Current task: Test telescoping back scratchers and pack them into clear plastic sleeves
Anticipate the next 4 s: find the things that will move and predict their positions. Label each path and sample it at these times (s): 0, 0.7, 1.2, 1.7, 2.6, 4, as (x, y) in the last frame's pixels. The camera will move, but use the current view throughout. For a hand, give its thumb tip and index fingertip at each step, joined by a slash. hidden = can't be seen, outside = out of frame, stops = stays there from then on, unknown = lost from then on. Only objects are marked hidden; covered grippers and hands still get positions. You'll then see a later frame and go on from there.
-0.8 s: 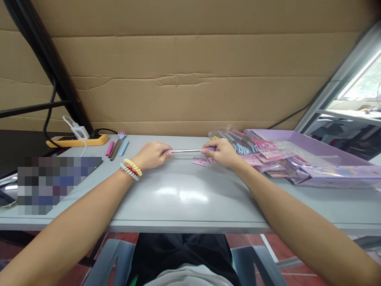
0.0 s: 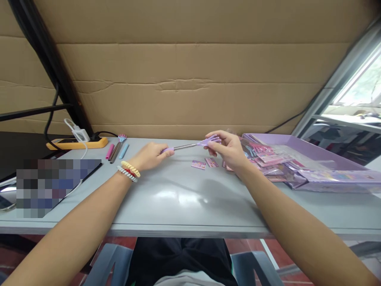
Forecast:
purple telescoping back scratcher: (189, 145) (215, 155) (212, 161) (196, 152) (186, 179) (191, 180)
left hand: (175, 151)/(168, 157) (207, 165)/(193, 178) (209, 169)/(192, 180) (185, 157)/(176, 164) (177, 179)/(160, 175) (186, 177)/(176, 189)
right hand: (207, 143)/(205, 141) (246, 127)/(238, 142) (236, 136)/(231, 148) (212, 140)/(209, 143) (192, 178)/(198, 188) (195, 181)/(198, 184)

